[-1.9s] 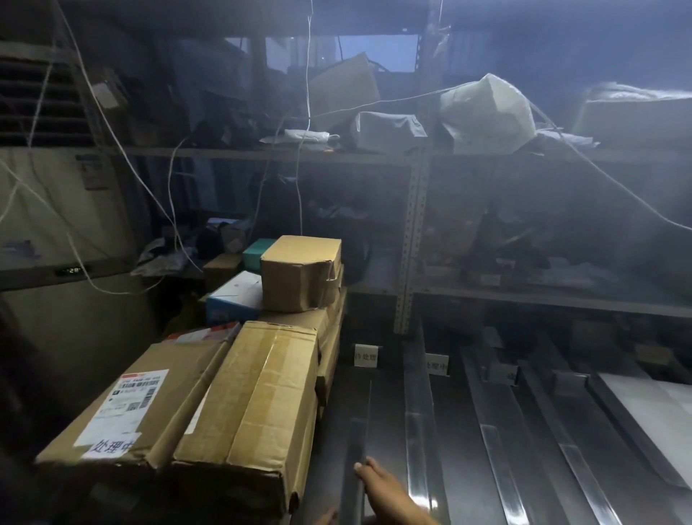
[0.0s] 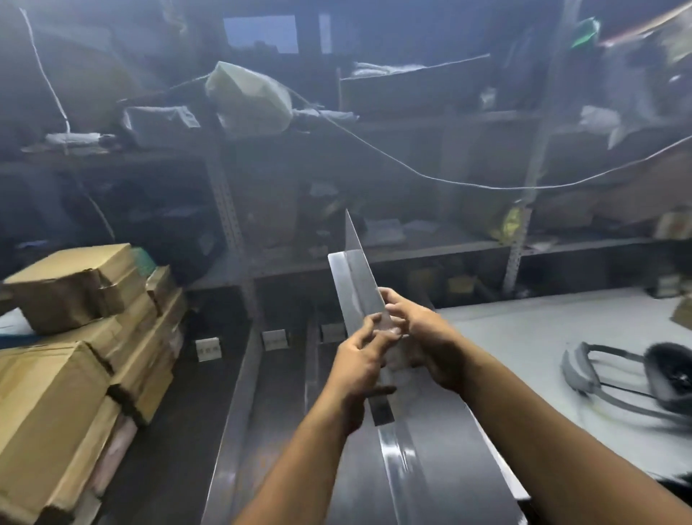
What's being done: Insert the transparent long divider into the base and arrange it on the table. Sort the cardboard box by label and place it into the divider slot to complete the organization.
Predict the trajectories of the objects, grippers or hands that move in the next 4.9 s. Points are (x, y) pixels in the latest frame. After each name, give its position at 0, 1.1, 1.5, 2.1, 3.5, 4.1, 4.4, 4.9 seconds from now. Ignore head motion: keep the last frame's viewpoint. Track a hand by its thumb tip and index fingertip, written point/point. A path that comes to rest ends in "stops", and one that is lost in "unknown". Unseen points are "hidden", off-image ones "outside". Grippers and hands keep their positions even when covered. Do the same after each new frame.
long taped cardboard box labeled 待处理: (43, 428) (43, 428) (43, 428) (43, 428) (43, 428) (55, 424) (61, 425) (72, 434)

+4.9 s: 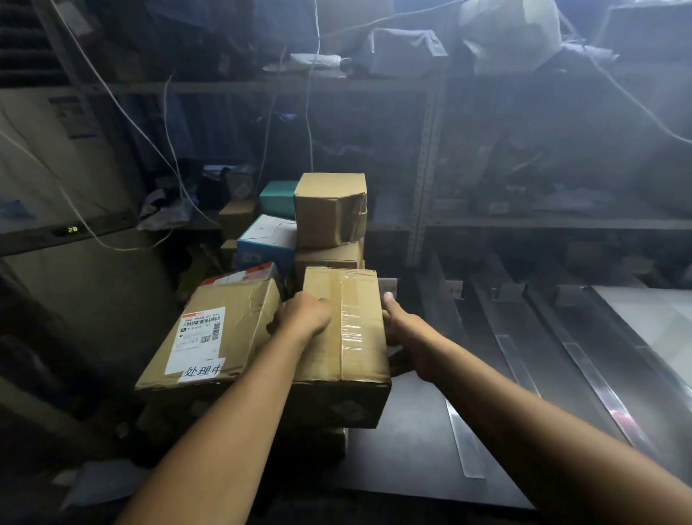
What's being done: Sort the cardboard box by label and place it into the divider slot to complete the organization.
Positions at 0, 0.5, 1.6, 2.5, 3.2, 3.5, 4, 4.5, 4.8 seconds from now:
long taped cardboard box labeled 待处理: (339, 341) (356, 339) (451, 282) (421, 273) (432, 286) (433, 279) (437, 281) (443, 279) (438, 289)
left hand: (323, 297)/(308, 305) (322, 282)/(327, 316) (423, 264)/(414, 277) (359, 233)/(393, 263) (403, 287)/(411, 300) (405, 286)/(411, 297) (409, 288)/(412, 296) (418, 288)/(418, 293) (411, 304)/(394, 295)
right hand: (387, 291)/(369, 322) (378, 315)/(366, 345) (517, 282)/(454, 286) (457, 231)/(429, 261) (441, 280)/(423, 298) (439, 278)/(419, 294) (437, 283)/(422, 295) (448, 289)/(437, 291) (451, 302)/(438, 290)

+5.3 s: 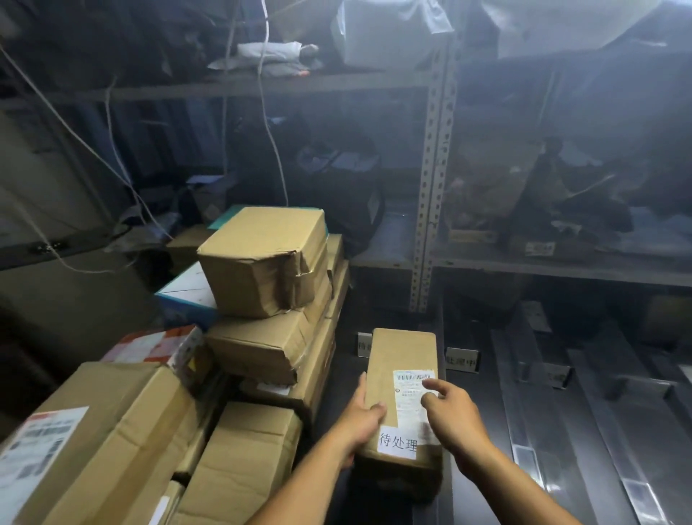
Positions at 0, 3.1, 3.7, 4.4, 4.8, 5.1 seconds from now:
wide cardboard box labeled 处理中: (86, 446) (540, 310) (513, 376) (497, 407) (496, 413) (496, 413)
left hand: (382, 407)/(366, 373) (390, 278)/(454, 299) (480, 365)/(489, 364) (471, 418)/(470, 387) (415, 373)/(418, 358) (340, 372)/(343, 365)
right hand: (431, 396)/(423, 378) outside/(603, 317) (586, 367)/(556, 378) (547, 389)/(530, 391) (500, 360)/(489, 351) (394, 357)/(393, 342)

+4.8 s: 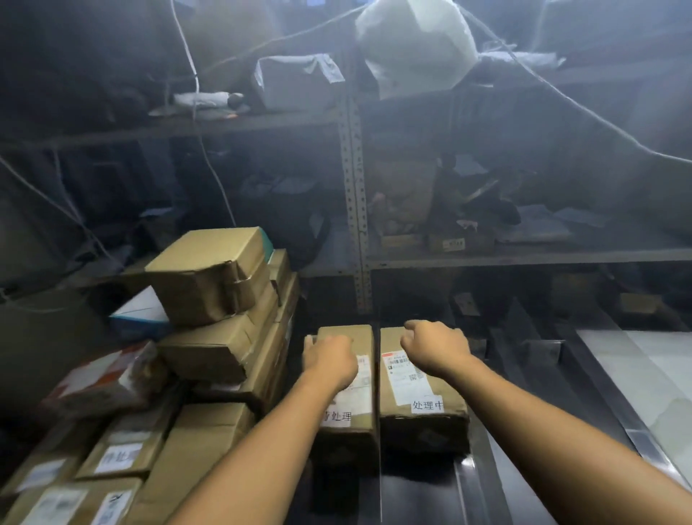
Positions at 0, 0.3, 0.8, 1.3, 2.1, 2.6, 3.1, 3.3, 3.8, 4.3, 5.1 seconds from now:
small flat cardboard box labeled 已完成: (195, 455) (195, 455) (195, 455) (190, 476) (204, 419) (140, 393) (168, 404) (171, 407) (229, 417) (400, 388) (525, 373)
left hand: (343, 353)/(349, 342) (276, 357)/(281, 353) (153, 430)/(177, 417) (150, 479)/(167, 443) (139, 419)/(142, 400) (91, 392)/(98, 416) (98, 420)/(130, 373) (103, 405)/(125, 399) (178, 379)/(207, 400) (353, 350)/(369, 363) (494, 360)/(501, 363)
right hand: (409, 333)/(405, 329) (320, 339)/(323, 329) (211, 417)/(220, 417) (201, 474)/(216, 474) (228, 416)/(240, 414) (156, 384)/(184, 369) (176, 384)/(183, 398) (194, 376)/(198, 388) (250, 385)/(229, 404) (441, 370)/(419, 378) (558, 338)/(537, 346)

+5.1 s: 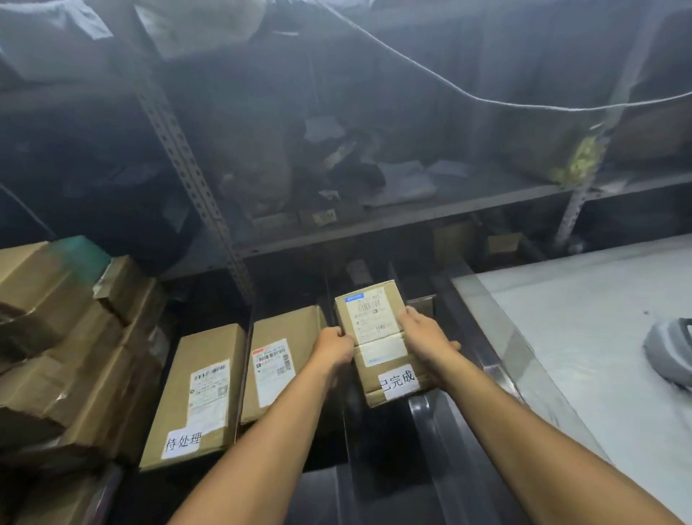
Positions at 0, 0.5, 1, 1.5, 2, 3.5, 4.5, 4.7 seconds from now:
small flat cardboard box labeled 已完成: (384, 343) (389, 363) (382, 357) stops
dented cube cardboard box with handwritten label: (24, 287) (24, 287) (24, 287) (24, 287) (24, 287) (7, 322) outside (12, 280)
left hand: (352, 338)/(360, 339) (367, 350)/(371, 348) (346, 330)/(353, 325) (210, 335)/(210, 338) outside outside outside outside
right hand: (400, 306)/(390, 315) (401, 321)/(398, 313) (397, 316)/(394, 307) (284, 315)/(284, 301) (53, 359)/(74, 341) outside outside outside

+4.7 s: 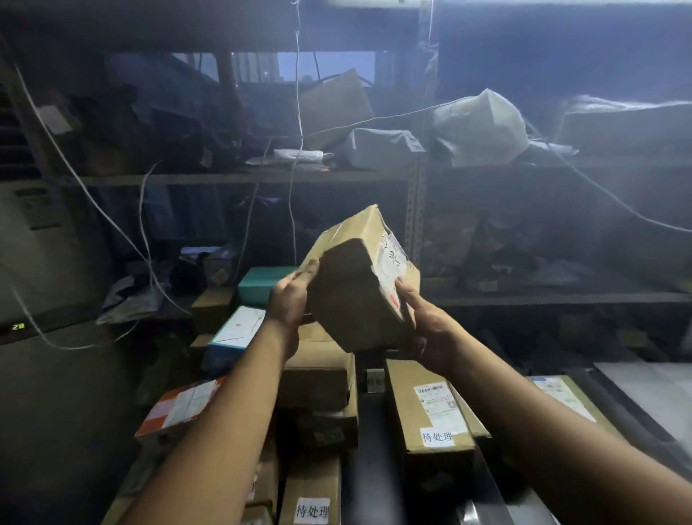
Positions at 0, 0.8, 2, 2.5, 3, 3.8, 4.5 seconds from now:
dented cube cardboard box with handwritten label: (360, 281) (390, 283) hidden (400, 280) (434, 315) (575, 446) (592, 491)
left hand: (309, 252)/(319, 264) (351, 262)/(344, 270) (270, 216)/(321, 243) (315, 237)/(352, 263) (362, 273)/(397, 305) (549, 393)/(538, 411) (562, 450)/(569, 450)
right hand: (392, 281)/(379, 304) (435, 272)/(420, 275) unknown

